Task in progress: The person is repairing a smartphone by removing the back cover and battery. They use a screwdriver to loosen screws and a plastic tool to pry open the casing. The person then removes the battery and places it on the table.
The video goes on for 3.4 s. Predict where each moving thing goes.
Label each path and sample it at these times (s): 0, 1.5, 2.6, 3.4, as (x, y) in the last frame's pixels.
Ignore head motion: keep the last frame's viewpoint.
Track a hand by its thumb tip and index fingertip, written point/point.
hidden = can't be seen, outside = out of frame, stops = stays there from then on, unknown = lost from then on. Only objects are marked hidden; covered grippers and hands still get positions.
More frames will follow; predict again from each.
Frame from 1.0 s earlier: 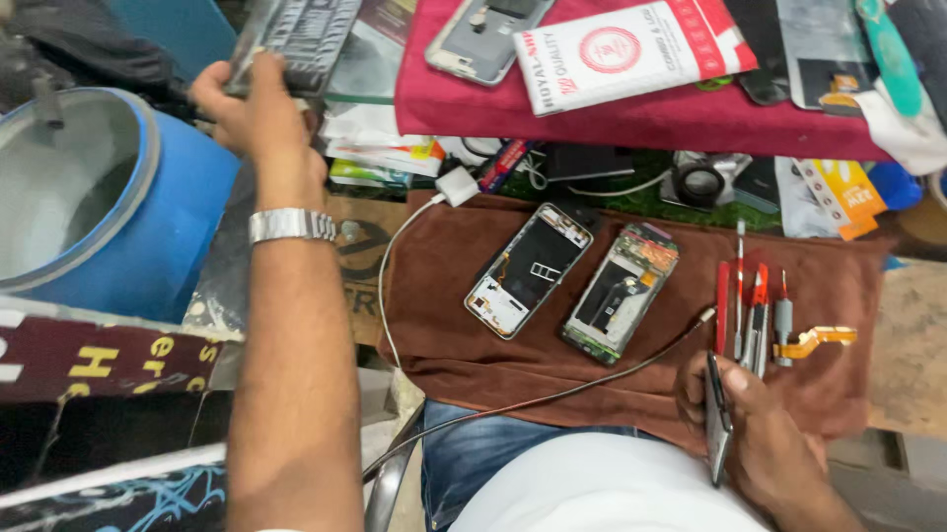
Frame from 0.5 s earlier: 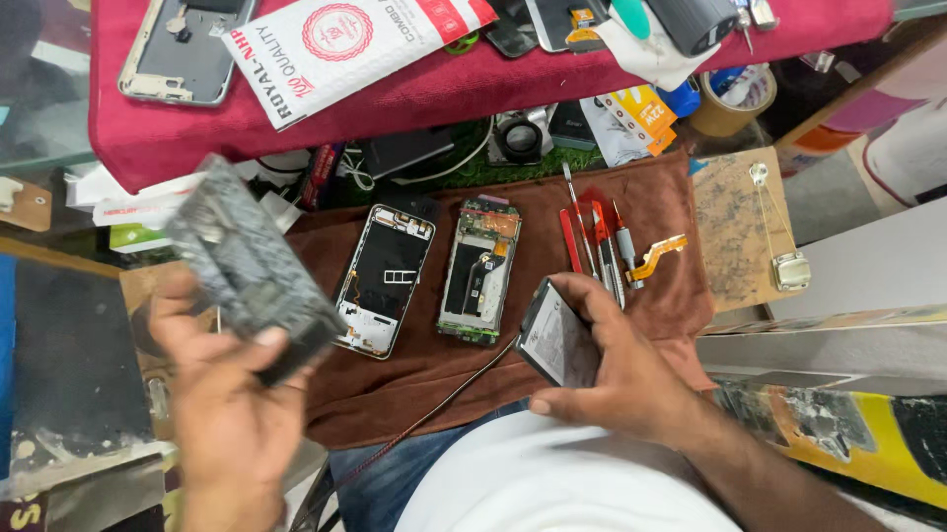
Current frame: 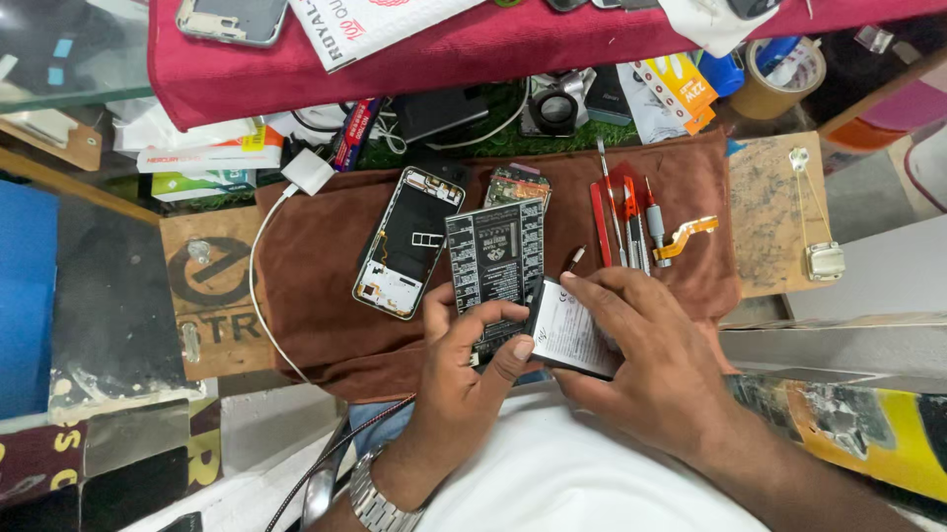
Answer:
black battery activation board: (496, 278) (517, 323) (526, 356) (524, 342)
silver phone battery: (574, 330) (613, 309) (594, 370) (578, 379)
left hand: (531, 345)/(527, 318) (401, 368)/(483, 317) (485, 353)/(503, 262) (483, 338)/(504, 257)
right hand: (564, 371)/(571, 277) (650, 275)/(598, 274) (597, 422)/(598, 319) (580, 427)/(571, 334)

